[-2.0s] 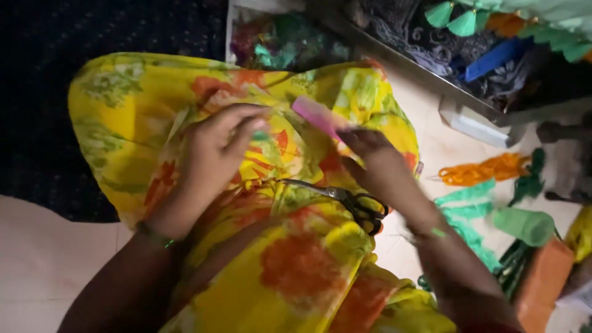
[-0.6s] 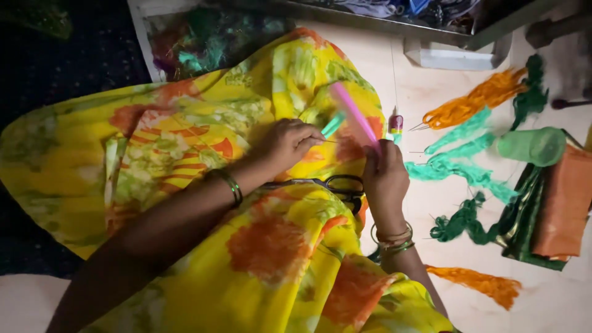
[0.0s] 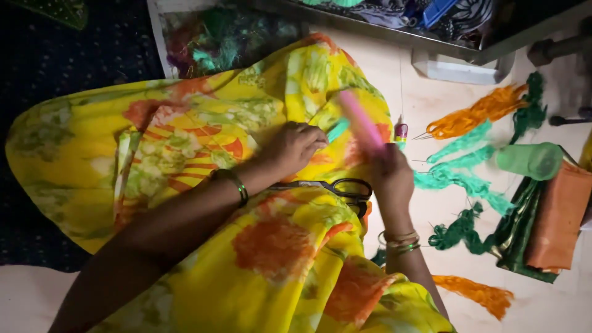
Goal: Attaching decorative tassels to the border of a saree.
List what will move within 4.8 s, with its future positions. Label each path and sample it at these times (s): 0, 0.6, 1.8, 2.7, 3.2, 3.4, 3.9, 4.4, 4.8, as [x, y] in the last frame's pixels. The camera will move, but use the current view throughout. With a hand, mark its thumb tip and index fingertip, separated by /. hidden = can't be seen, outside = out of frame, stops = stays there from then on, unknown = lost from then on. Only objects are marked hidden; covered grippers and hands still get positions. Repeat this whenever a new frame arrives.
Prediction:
pink plastic comb: [364, 128] [366, 139] [391, 130] [313, 177] stops
mint green thread tassel: [338, 130] [335, 138] [326, 135] [317, 82] [297, 61] [290, 52] hidden hidden hidden
left hand: [323, 143]/[322, 142] [315, 148]/[317, 145] [310, 143]/[309, 141] [329, 110]/[313, 109] [297, 28]/outside outside [298, 15]/[308, 7] outside [281, 21]/[289, 10]
right hand: [383, 153]/[388, 152] [376, 162]/[383, 158] [394, 160]/[398, 159] [349, 37]/[349, 48] [360, 34]/[353, 27] [313, 38]/[306, 22] [327, 58]/[324, 57] [331, 65]/[329, 60] [307, 44]/[307, 33]

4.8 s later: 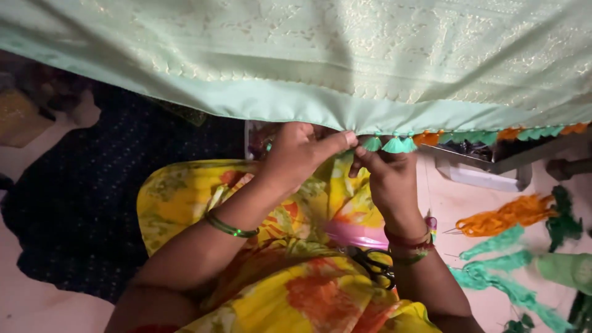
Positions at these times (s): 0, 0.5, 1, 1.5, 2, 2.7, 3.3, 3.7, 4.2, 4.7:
mint green thread tassel: hidden hidden [349, 158] [349, 151] [350, 141] [354, 135] hidden hidden hidden hidden
sewing needle: hidden hidden [370, 117] [388, 114] [410, 110] hidden hidden hidden hidden hidden
left hand: [348, 137]/[352, 132] [352, 140]/[356, 140] [353, 132]/[366, 145] [356, 125]/[366, 137] [352, 119]/[367, 131] [353, 137]/[366, 141] [344, 124]/[350, 123] [349, 138]/[345, 133] [351, 130]/[357, 130] [354, 128]/[352, 116]
right hand: [359, 149]/[360, 144] [363, 145]/[358, 140] [390, 158]/[393, 155] [371, 133]/[378, 136] [415, 104]/[424, 100] [341, 194]/[355, 177] [355, 134]/[348, 135] [366, 118]/[363, 114] [360, 143]/[349, 142] outside

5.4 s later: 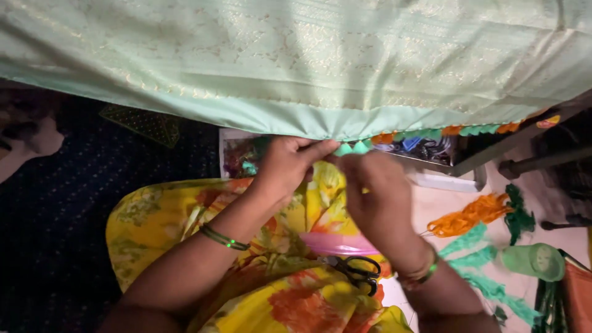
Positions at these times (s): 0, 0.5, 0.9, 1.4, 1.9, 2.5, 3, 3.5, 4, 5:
left hand: [331, 145]/[333, 146] [316, 134]/[323, 138] [317, 144]/[325, 148] [315, 137]/[318, 145] [319, 144]/[322, 148] [323, 150]/[322, 148] [298, 137]/[298, 129] [311, 146]/[313, 141] [295, 147]/[298, 141] [310, 141]/[306, 135]
right hand: [357, 165]/[352, 159] [490, 195]/[478, 203] [320, 187]/[302, 151] [373, 221]/[366, 194] [395, 218]/[384, 190] [315, 140]/[299, 131] [306, 110]/[297, 109] [331, 144]/[321, 132] [302, 126]/[283, 123] [330, 141]/[306, 134]

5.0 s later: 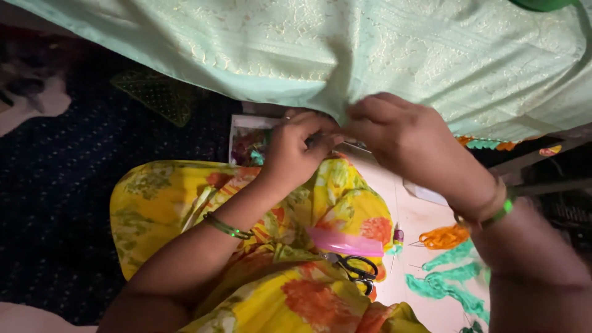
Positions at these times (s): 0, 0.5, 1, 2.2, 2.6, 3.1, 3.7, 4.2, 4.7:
mint green thread tassel: hidden hidden [339, 140] hidden hidden hidden [334, 147] [337, 152] [337, 152]
left hand: [339, 139]/[336, 132] [336, 132]/[337, 129] [333, 137]/[321, 133] [337, 146]/[339, 140] [334, 143]/[331, 142] [337, 152]/[332, 151] [337, 168]/[336, 157] [333, 149]/[342, 141] [334, 139]/[325, 137]
right hand: [366, 140]/[346, 130] [355, 123]/[356, 115] [350, 130]/[345, 135] [357, 142]/[354, 137] [343, 146]/[339, 134] [352, 145]/[354, 138] [353, 152]/[356, 152] [358, 151]/[364, 148] [365, 157]/[351, 145]

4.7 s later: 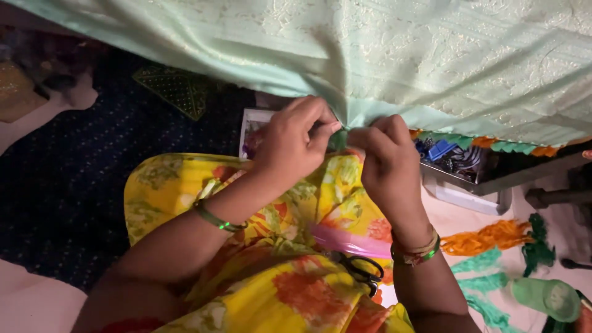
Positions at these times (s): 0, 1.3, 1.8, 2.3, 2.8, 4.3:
black-handled scissors: [346, 261] [346, 261] [346, 261] [346, 261] [346, 261] [371, 283]
mint green thread tassel: [339, 140] hidden hidden [347, 121] [340, 139] [344, 115]
left hand: [336, 124]/[326, 121] [330, 129]/[329, 125] [345, 130]/[336, 125] [349, 136]/[345, 131] [327, 123]/[323, 123] [338, 116]/[334, 118]
right hand: [369, 145]/[354, 131] [348, 130]/[342, 117] [359, 131]/[362, 120] [362, 139]/[366, 129] [366, 138]/[372, 139] [382, 312]/[373, 296]

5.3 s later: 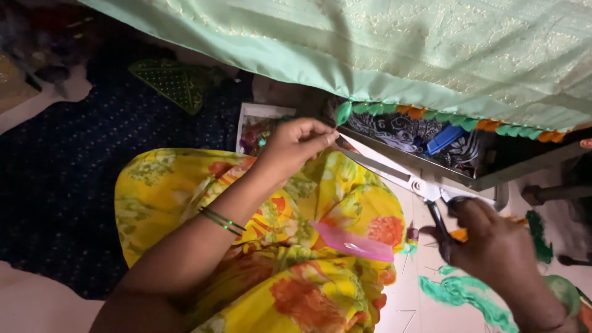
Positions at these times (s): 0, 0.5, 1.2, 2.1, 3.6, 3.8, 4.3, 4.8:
pink plastic comb: [352, 242] [352, 242] [352, 242] [352, 242] [350, 253] [385, 206] [443, 147] [417, 160]
black-handled scissors: [428, 192] [441, 165] [419, 182] [334, 252] stops
mint green thread tassel: [343, 113] [343, 113] [343, 113] [343, 113] [336, 134] [339, 136] [350, 128] [343, 138]
left hand: [332, 138]/[335, 136] [329, 130]/[328, 135] [316, 144]/[312, 144] [324, 199]/[323, 197] [355, 114]/[351, 117] [354, 111]/[354, 121] [360, 119]/[356, 125] [359, 117]/[353, 121]
right hand: [429, 231]/[452, 214] [463, 210]/[485, 190] [441, 223]/[452, 206] [414, 231]/[413, 223] [347, 270]/[345, 245] [384, 227]/[382, 207] [414, 168]/[396, 150] [401, 172]/[377, 155]

